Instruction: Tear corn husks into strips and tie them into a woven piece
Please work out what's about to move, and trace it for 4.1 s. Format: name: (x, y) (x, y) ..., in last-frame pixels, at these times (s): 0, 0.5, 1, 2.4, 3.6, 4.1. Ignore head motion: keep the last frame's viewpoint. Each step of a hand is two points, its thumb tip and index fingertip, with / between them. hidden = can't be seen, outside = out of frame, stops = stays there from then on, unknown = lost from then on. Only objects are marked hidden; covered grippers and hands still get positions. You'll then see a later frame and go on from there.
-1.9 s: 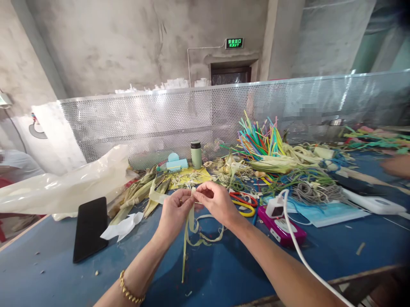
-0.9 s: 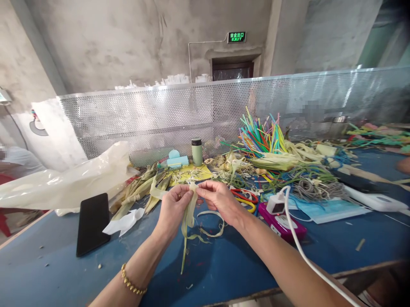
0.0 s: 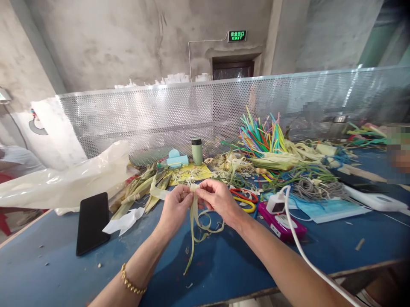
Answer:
pale corn husk strip piece: (193, 206) (193, 203) (194, 203) (187, 215) (188, 207) (193, 216)
right hand: (195, 189)/(199, 193) (198, 188)/(201, 189) (198, 188)/(201, 189) (193, 191)/(196, 196) (201, 183)/(200, 184) (211, 175)/(210, 176)

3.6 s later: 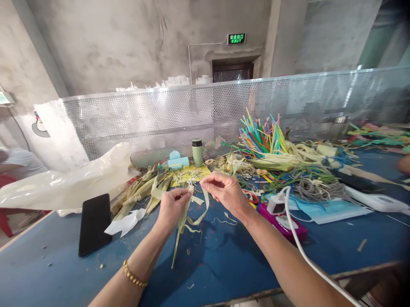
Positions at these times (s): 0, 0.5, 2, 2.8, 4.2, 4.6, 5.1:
pale corn husk strip piece: (190, 208) (195, 217) (198, 212) (192, 212) (189, 219) stops
left hand: (193, 193)/(193, 195) (195, 192)/(194, 197) (199, 197)/(202, 198) (201, 196)/(200, 207) (201, 193)/(198, 208) (199, 191)/(199, 201) (202, 193)/(196, 209)
right hand: (202, 184)/(201, 185) (212, 176)/(211, 177) (197, 197)/(198, 198) (200, 189)/(191, 184) (196, 191)/(196, 194) (201, 187)/(199, 189) (200, 190)/(198, 193)

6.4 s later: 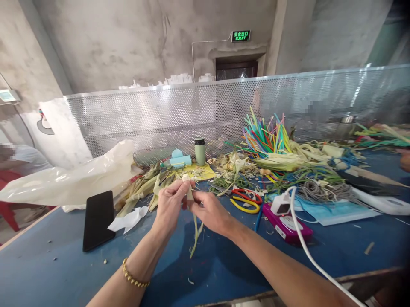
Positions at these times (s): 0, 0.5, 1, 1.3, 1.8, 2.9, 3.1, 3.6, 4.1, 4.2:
pale corn husk strip piece: (192, 203) (154, 182) (203, 188) (197, 186) (199, 195) (186, 200) (192, 204) stops
left hand: (189, 181)/(194, 184) (144, 166)/(146, 166) (202, 187)/(208, 188) (198, 186)/(203, 190) (200, 187)/(204, 190) (197, 185)/(194, 195) (205, 192)/(201, 205) (201, 192)/(197, 206) stops
right hand: (190, 202)/(188, 208) (202, 206)/(195, 210) (193, 200)/(183, 188) (192, 202)/(182, 193) (188, 202)/(187, 202) (205, 186)/(199, 184) (200, 188)/(197, 184) (200, 191)/(199, 192) (202, 189)/(201, 192) (202, 188)/(201, 191)

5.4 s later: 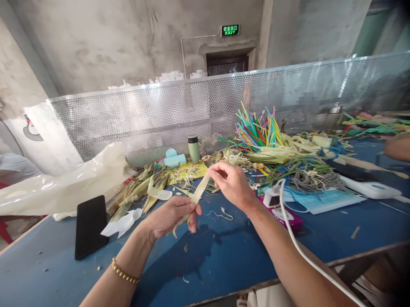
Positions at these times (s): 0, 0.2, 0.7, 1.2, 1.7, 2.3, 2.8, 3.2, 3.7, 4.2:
pale corn husk strip piece: (199, 191) (201, 188) (203, 177) (201, 173) (197, 178) (185, 196) (205, 207) (195, 210) (185, 215) (181, 208)
left hand: (198, 204)/(202, 215) (197, 204)/(200, 215) (189, 189)/(186, 201) (182, 185)/(182, 192) (174, 190)/(173, 199) (181, 197)/(180, 207) (188, 184)/(193, 194) (189, 187)/(194, 189) (196, 192)/(199, 208) (195, 190)/(196, 201)
right hand: (210, 170)/(209, 175) (216, 166)/(214, 170) (223, 160)/(221, 164) (221, 161)/(220, 165) (219, 163)/(216, 166) (187, 197)/(187, 204) (189, 184)/(193, 196) (183, 188)/(185, 202) (188, 189)/(187, 192) (191, 182)/(197, 190)

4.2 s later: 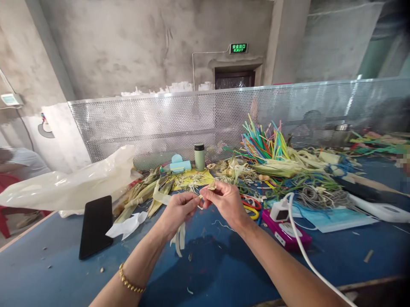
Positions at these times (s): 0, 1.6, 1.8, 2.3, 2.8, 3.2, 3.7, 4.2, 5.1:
pale corn husk strip piece: (189, 215) (158, 190) (160, 193) (172, 211) (179, 222) (179, 221) (192, 215) (183, 209) (198, 206)
thin corn husk tying strand: hidden (180, 202) (189, 190) (198, 199) (196, 206) (196, 206) (209, 211) (191, 201) (201, 206)
left hand: (203, 197)/(203, 209) (160, 179)/(162, 180) (164, 181)/(166, 181) (184, 189)/(185, 193) (197, 203)/(194, 208) (195, 201)/(191, 210) (201, 212)/(202, 219) (187, 197)/(188, 206) (194, 206)/(197, 216)
right hand: (200, 189)/(205, 198) (184, 206)/(183, 212) (192, 189)/(193, 192) (202, 200)/(202, 206) (196, 202)/(197, 205) (198, 202)/(199, 205) (204, 195)/(205, 200) (197, 204)/(197, 210) (199, 196)/(205, 205)

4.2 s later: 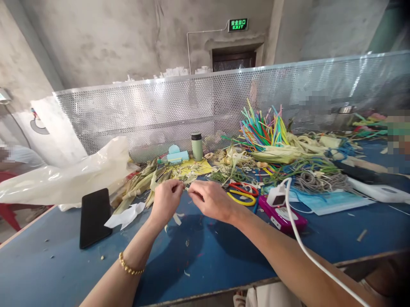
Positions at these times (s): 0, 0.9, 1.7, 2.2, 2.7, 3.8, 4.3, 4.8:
pale corn husk strip piece: (179, 198) (193, 194) (197, 198) (188, 192) (178, 200) (189, 191) (187, 192) (182, 198)
thin corn husk tying strand: (186, 189) (197, 194) (207, 205) (189, 189) (186, 187) hidden hidden hidden
left hand: (183, 186)/(184, 194) (190, 194)/(193, 204) (197, 200)/(197, 211) (185, 190)/(188, 198) (186, 180)/(186, 187) (189, 183)/(195, 184) (190, 184)/(190, 191) (187, 181)/(187, 189)
right hand: (192, 193)/(193, 199) (195, 184)/(201, 193) (194, 189)/(199, 195) (193, 192)/(196, 199) (191, 188)/(194, 197) (191, 190)/(200, 192) (195, 187)/(189, 182) (195, 187)/(192, 181)

